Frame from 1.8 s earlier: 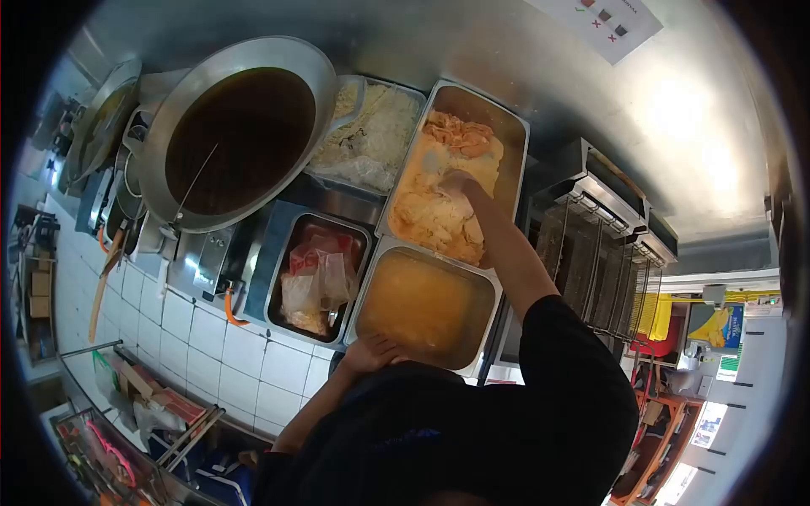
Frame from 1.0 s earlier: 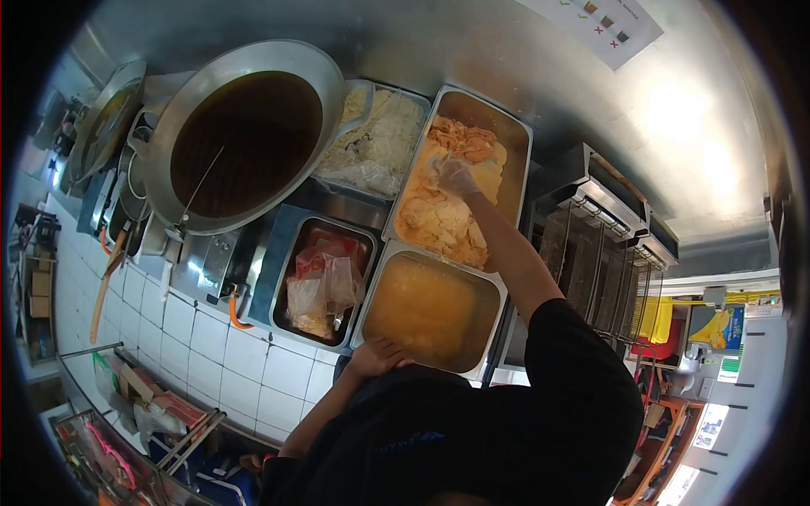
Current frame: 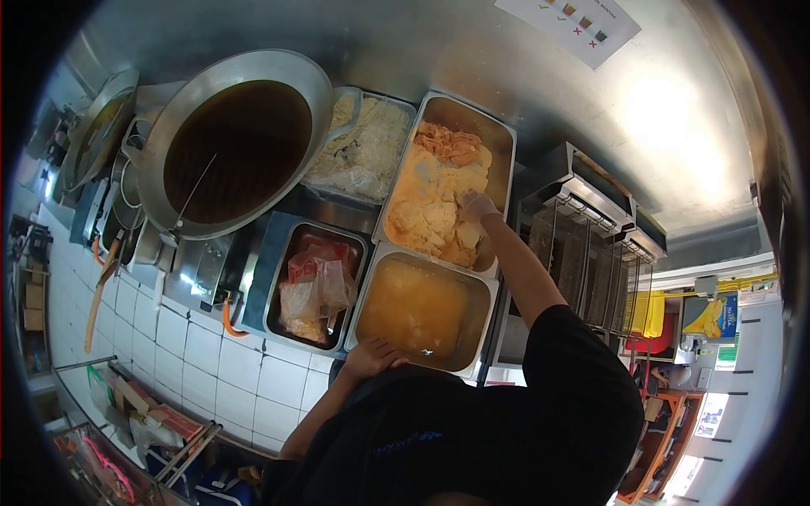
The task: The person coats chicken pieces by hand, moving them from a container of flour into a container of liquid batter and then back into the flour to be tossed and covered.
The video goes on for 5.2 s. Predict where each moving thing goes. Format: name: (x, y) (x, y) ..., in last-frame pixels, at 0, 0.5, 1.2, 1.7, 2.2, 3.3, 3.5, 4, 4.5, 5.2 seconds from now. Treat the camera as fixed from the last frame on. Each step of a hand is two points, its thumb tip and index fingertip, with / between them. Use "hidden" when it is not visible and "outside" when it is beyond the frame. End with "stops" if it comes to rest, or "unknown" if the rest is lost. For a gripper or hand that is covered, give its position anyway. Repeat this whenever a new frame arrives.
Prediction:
handful of chicken pieces: (470, 233) (466, 223) (472, 194) (436, 278) (405, 297) (413, 309) (421, 311) (409, 317) (423, 292) (454, 147)
right hand: (461, 215)/(465, 206) (459, 209)/(463, 204) (473, 188)/(476, 179) (451, 279)/(447, 257) (418, 311)/(412, 302) (430, 319)/(427, 301) (439, 321)/(432, 294) (427, 326)/(424, 312) (439, 296)/(437, 279) (472, 163)/(469, 148)

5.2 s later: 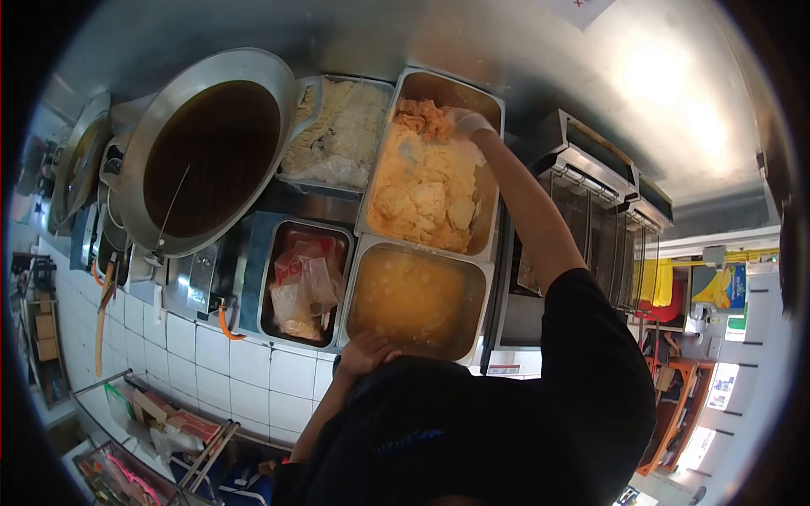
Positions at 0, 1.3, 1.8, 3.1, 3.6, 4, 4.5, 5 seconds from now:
handful of chicken pieces: (429, 201) (429, 201) (444, 198) (422, 271) (398, 298) (395, 300) (396, 304) (420, 316)
right hand: (456, 139)/(452, 123) (456, 189)/(459, 179) (441, 198)/(449, 192) (448, 269)/(438, 247) (397, 299)/(398, 284) (389, 304)/(390, 302) (406, 311)/(405, 292) (440, 330)/(436, 304)

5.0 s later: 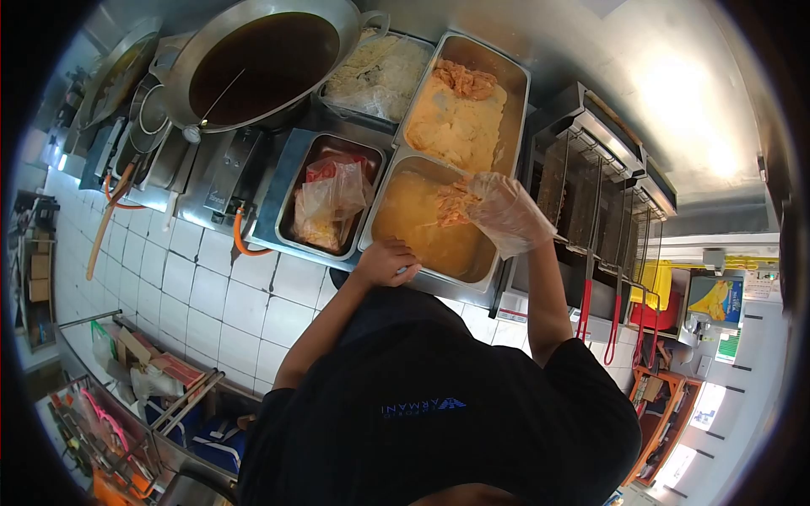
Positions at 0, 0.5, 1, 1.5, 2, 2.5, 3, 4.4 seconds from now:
handful of chicken pieces: (454, 204) (450, 234) (458, 211) (495, 114) (487, 94) stops
handful of chicken pieces: hidden hidden hidden hidden (447, 143) (447, 143) (438, 139) (467, 158)
right hand: (475, 211)/(472, 189) (466, 223)/(462, 205) (478, 200)/(474, 188) (500, 104)/(504, 95) (464, 127)/(470, 131) (473, 126)/(472, 125) (429, 133)/(439, 131) (477, 156)/(474, 135)

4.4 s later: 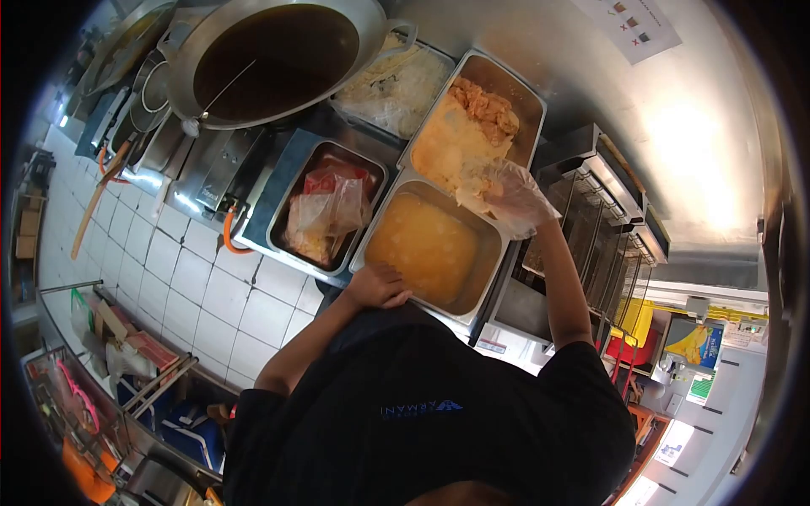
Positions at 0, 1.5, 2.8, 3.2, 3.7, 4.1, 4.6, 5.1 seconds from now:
handful of chicken pieces: (472, 190) (431, 234) (487, 178) (498, 130) (487, 124) stops
right hand: (483, 192)/(483, 169) (433, 250)/(435, 233) (499, 186)/(498, 166) (498, 142)/(502, 129) (462, 167)/(464, 151) (460, 168)/(457, 151) (476, 159)/(479, 140) (491, 151)/(492, 142)

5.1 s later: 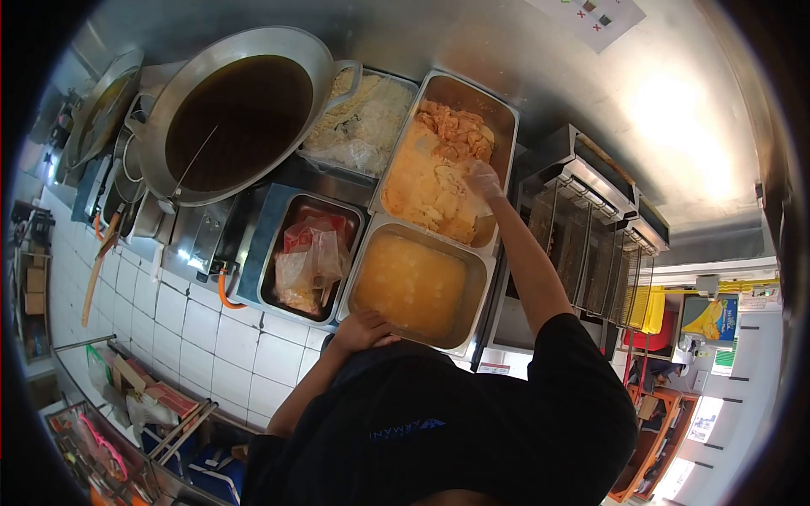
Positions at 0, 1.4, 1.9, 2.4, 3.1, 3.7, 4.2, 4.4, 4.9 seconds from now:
handful of chicken pieces: (458, 187) (456, 201) (445, 214) (451, 199) (446, 199) (400, 279) (420, 284) (412, 272) (415, 266)
right hand: (466, 176)/(466, 165) (456, 198)/(458, 198) (437, 216)/(444, 214) (443, 199)/(446, 190) (451, 203)/(451, 194) (417, 285)/(414, 275) (422, 295)/(426, 285) (413, 283)/(417, 277) (434, 272)/(433, 261)

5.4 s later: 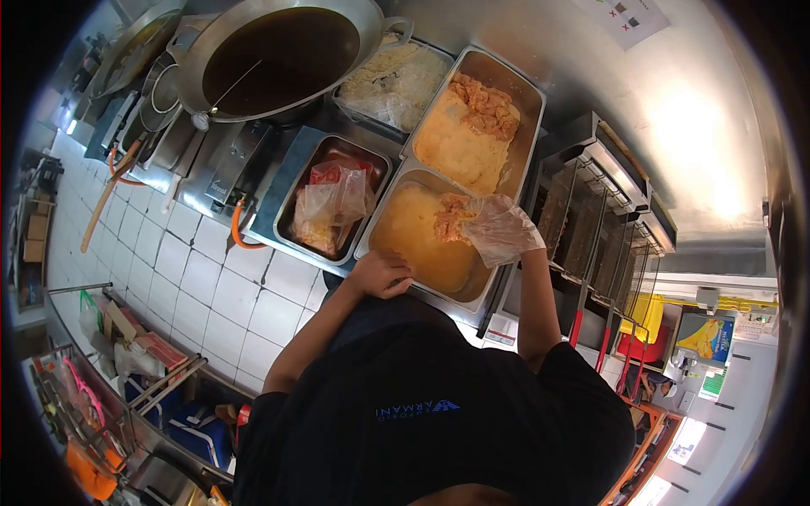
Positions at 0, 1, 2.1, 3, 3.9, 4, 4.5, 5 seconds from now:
handful of chicken pieces: (453, 218) (470, 128) (460, 114) stops
handful of chicken pieces: hidden hidden (479, 179) (473, 181) (468, 159) (467, 160) (468, 166) (474, 155)
right hand: (476, 226)/(466, 217) (484, 141)/(482, 139) (493, 174)/(485, 169) (478, 198)/(479, 187) (480, 178)/(482, 174) (481, 177)/(481, 174) (467, 176)/(467, 177) (468, 163)/(475, 160)

